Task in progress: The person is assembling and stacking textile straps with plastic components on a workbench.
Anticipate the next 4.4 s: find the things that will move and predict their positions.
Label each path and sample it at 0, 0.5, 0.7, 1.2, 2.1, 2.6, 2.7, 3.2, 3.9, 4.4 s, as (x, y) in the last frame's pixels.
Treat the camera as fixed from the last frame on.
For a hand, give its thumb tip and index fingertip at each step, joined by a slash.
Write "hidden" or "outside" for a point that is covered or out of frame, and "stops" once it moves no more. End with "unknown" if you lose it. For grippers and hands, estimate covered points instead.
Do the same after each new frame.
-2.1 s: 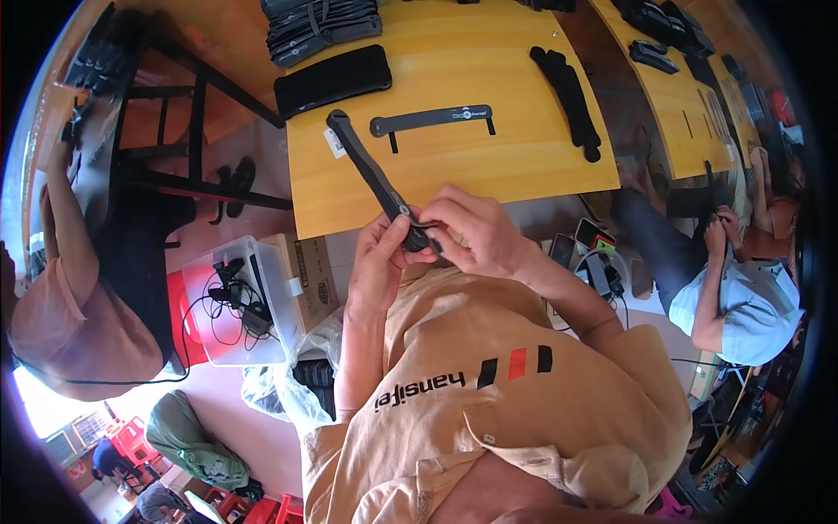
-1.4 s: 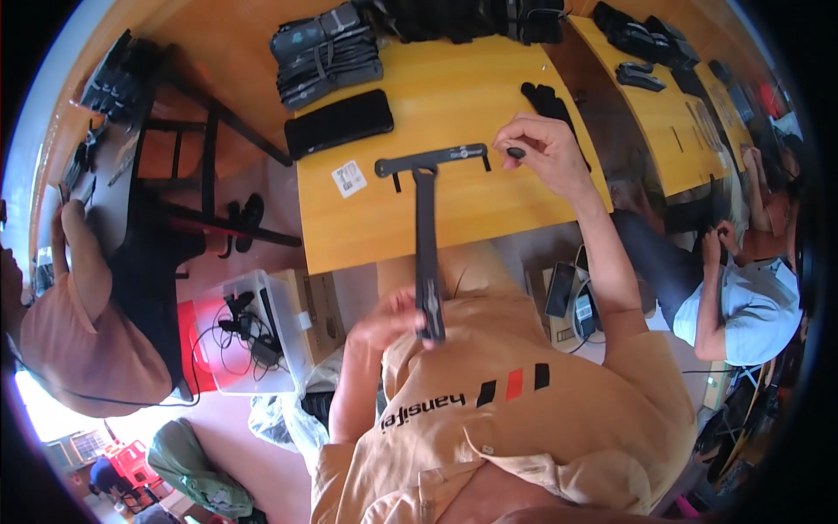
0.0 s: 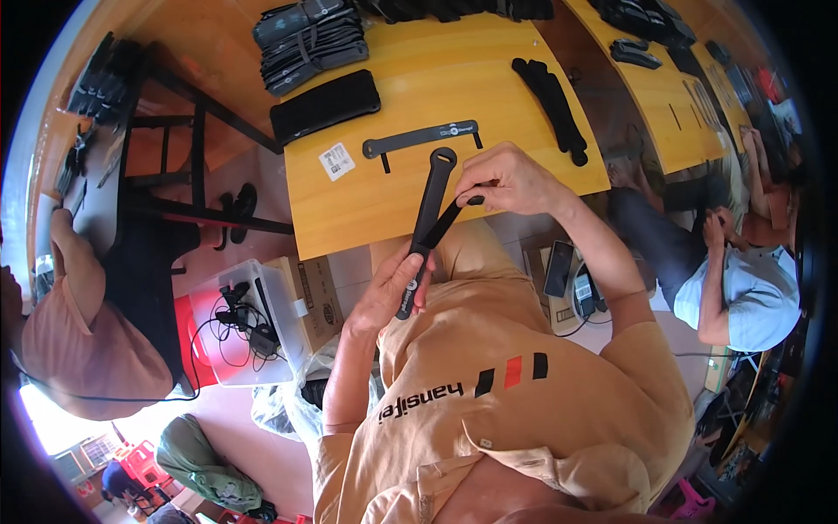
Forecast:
bunch of gray straps: (424, 229) (362, 287) (319, 252) (339, 211) stops
gray strap with white logo: (443, 225) (549, 58) (552, 54) (550, 160) (438, 180) (425, 148) stops
left hand: (414, 250)/(432, 265) (357, 316)/(373, 329) (317, 264)/(339, 264) (348, 216)/(330, 213) (390, 197)/(393, 199) (371, 159)/(370, 160) stops
right hand: (465, 195)/(459, 194) (589, 52)/(585, 55) (592, 61)/(580, 55) (581, 140)/(568, 131) (500, 162)/(498, 157) (481, 139)/(480, 134) stops

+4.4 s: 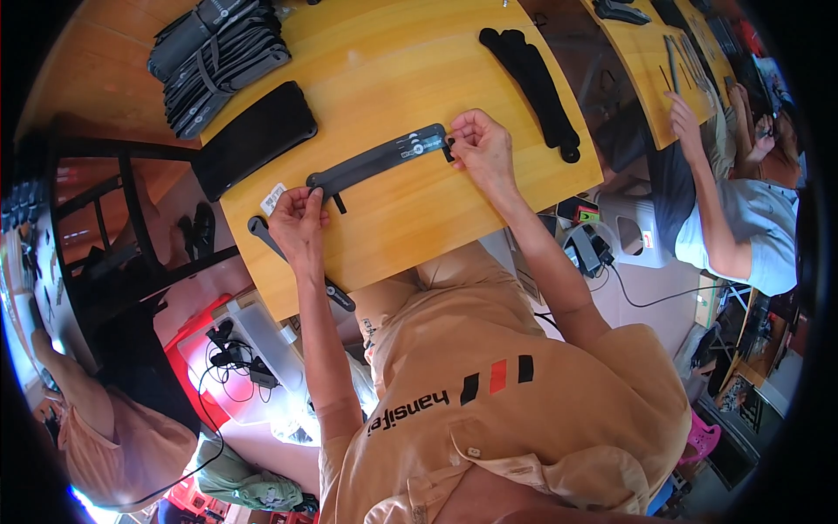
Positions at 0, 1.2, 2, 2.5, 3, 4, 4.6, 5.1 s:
bunch of gray straps: (295, 263) (295, 263) (295, 263) (295, 263) (295, 263) (302, 264) (314, 300) (322, 300)
left hand: (316, 189)/(313, 192) (317, 188)/(314, 192) (317, 184)/(311, 192) (305, 181)/(304, 185) (380, 198)/(360, 161) (300, 311)/(307, 300) (350, 300)/(364, 290) (374, 297)/(379, 288)
right hand: (452, 139)/(452, 129) (449, 137)/(451, 132) (447, 135)/(450, 130) (445, 129)/(447, 127) (427, 172)/(430, 150) (346, 301)/(336, 269) (395, 305)/(382, 297) (411, 312)/(407, 310)

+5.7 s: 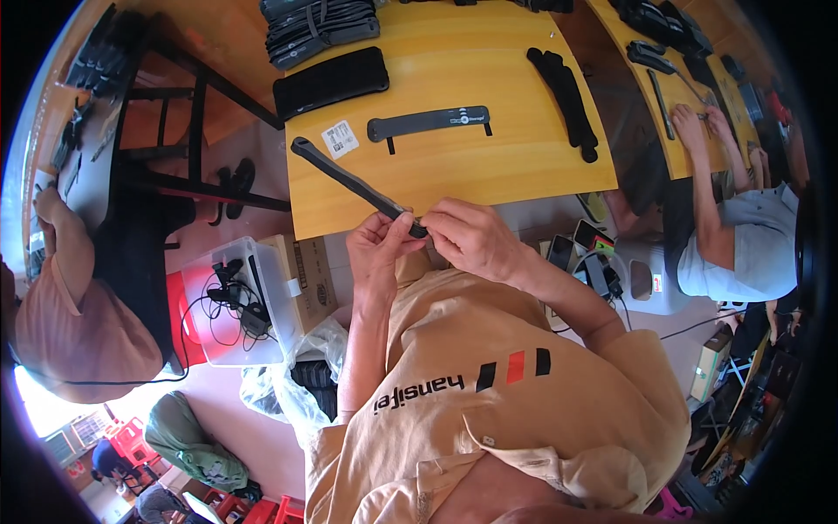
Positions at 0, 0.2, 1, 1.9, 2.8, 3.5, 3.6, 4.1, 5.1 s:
bunch of gray straps: (359, 187) (362, 190) (366, 192) (438, 235) (332, 191) stops
gray strap with white logo: hidden hidden hidden (509, 146) (533, 113) (438, 196) (440, 186) (431, 142) (432, 135)
left hand: (406, 215)/(409, 212) (410, 217)/(413, 215) (432, 238)/(426, 220) (426, 271)/(441, 250) (342, 201)/(328, 197) (447, 200)/(443, 180) (433, 203)/(432, 198) (379, 151)/(378, 154) (374, 144)/(368, 149)
right hand: (438, 229)/(432, 224) (437, 232)/(438, 225) (443, 209)/(439, 202) (546, 107)/(543, 89) (604, 116)/(598, 107) (504, 173)/(497, 160) (510, 161)/(503, 149) (491, 139)/(489, 132) (496, 137)/(492, 125)

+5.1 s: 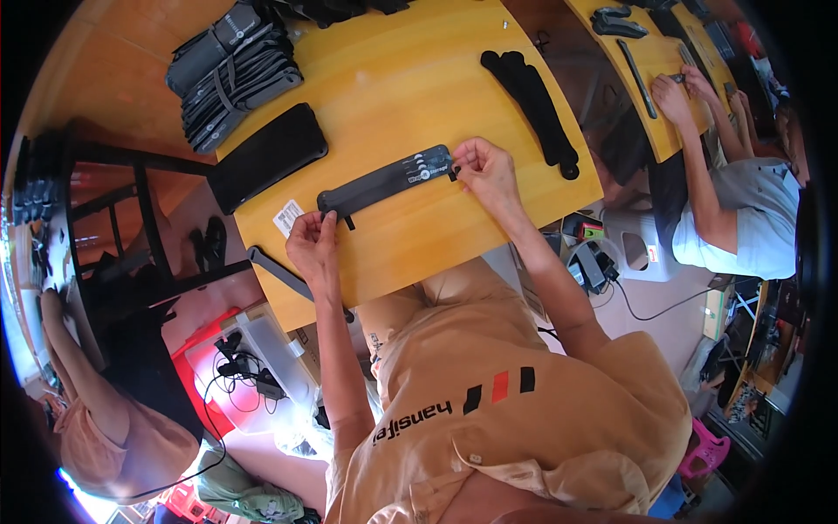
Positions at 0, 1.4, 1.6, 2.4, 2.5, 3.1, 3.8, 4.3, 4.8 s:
left hand: (331, 211)/(326, 217) (332, 209)/(326, 218) (332, 209)/(326, 218) (332, 208)/(327, 216) (332, 208)/(327, 216) (331, 207)/(324, 215) (332, 205)/(324, 211) (331, 202)/(326, 210) (360, 204)/(334, 184)
right hand: (462, 169)/(455, 157) (459, 165)/(459, 157) (456, 165)/(458, 158) (456, 162)/(461, 160) (456, 162)/(460, 159) (454, 161)/(458, 159) (464, 164)/(461, 155) (442, 187)/(433, 167) (441, 185)/(434, 164)

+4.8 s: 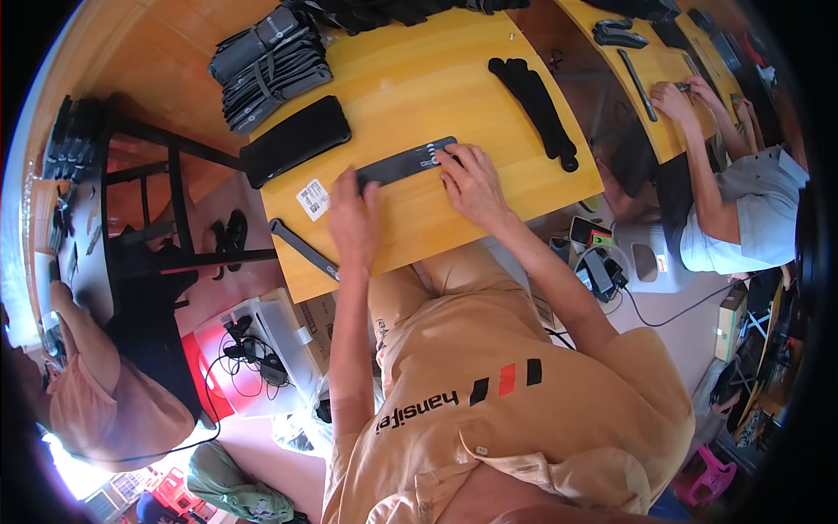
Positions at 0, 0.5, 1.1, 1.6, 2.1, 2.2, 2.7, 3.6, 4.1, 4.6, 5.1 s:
bunch of gray straps: (313, 255) (313, 255) (315, 252) (325, 278) (336, 269) (334, 265) (332, 262) (339, 259) (349, 269) (348, 271) (368, 248)
left hand: (376, 187)/(353, 169) (423, 199)/(391, 163) (314, 304)/(324, 296) (360, 277)/(372, 270) (382, 274)/(388, 268) (386, 273)/(389, 268) (394, 272)/(394, 263) (419, 292)/(399, 259) (413, 300)/(409, 272) (423, 308)/(413, 275) (419, 297)/(425, 274)
right hand: (450, 175)/(444, 155) (431, 191)/(427, 155) (356, 288)/(345, 261) (388, 287)/(380, 278) (419, 292)/(409, 288) (420, 293)/(413, 289) (423, 285)/(418, 282) (428, 284)/(425, 282) (427, 293)/(422, 287) (428, 289)/(422, 290) (421, 273)/(416, 274)

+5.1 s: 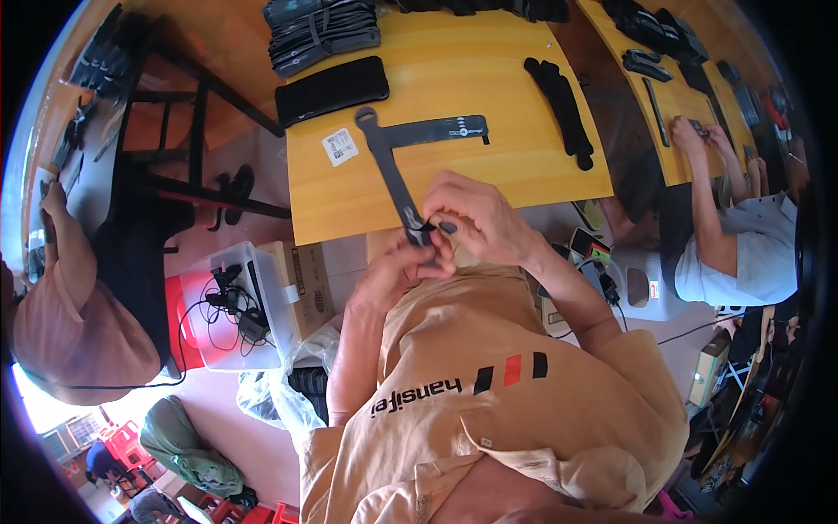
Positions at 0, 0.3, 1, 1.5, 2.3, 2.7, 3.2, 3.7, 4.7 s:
bunch of gray straps: (395, 182) (409, 184) (450, 209) (333, 201) (335, 167) stops
gray strap with white logo: hidden hidden (515, 78) (556, 75) (457, 228) (440, 185) (426, 155) (427, 147) (429, 146)
left hand: (432, 247)/(440, 228) (415, 233)/(431, 215) (425, 279)/(434, 279) (329, 222)/(345, 224) (456, 228)/(455, 212) (397, 200)/(398, 203) (373, 161)/(374, 160) (373, 155)/(369, 161) (372, 151)/(368, 158)
right hand: (442, 217)/(437, 215) (428, 243)/(428, 234) (554, 11)/(547, 9) (603, 43)/(588, 43) (498, 211)/(482, 198) (499, 171)/(496, 168) (488, 153)/(484, 147) (486, 144)/(486, 138) (489, 143)/(487, 138)

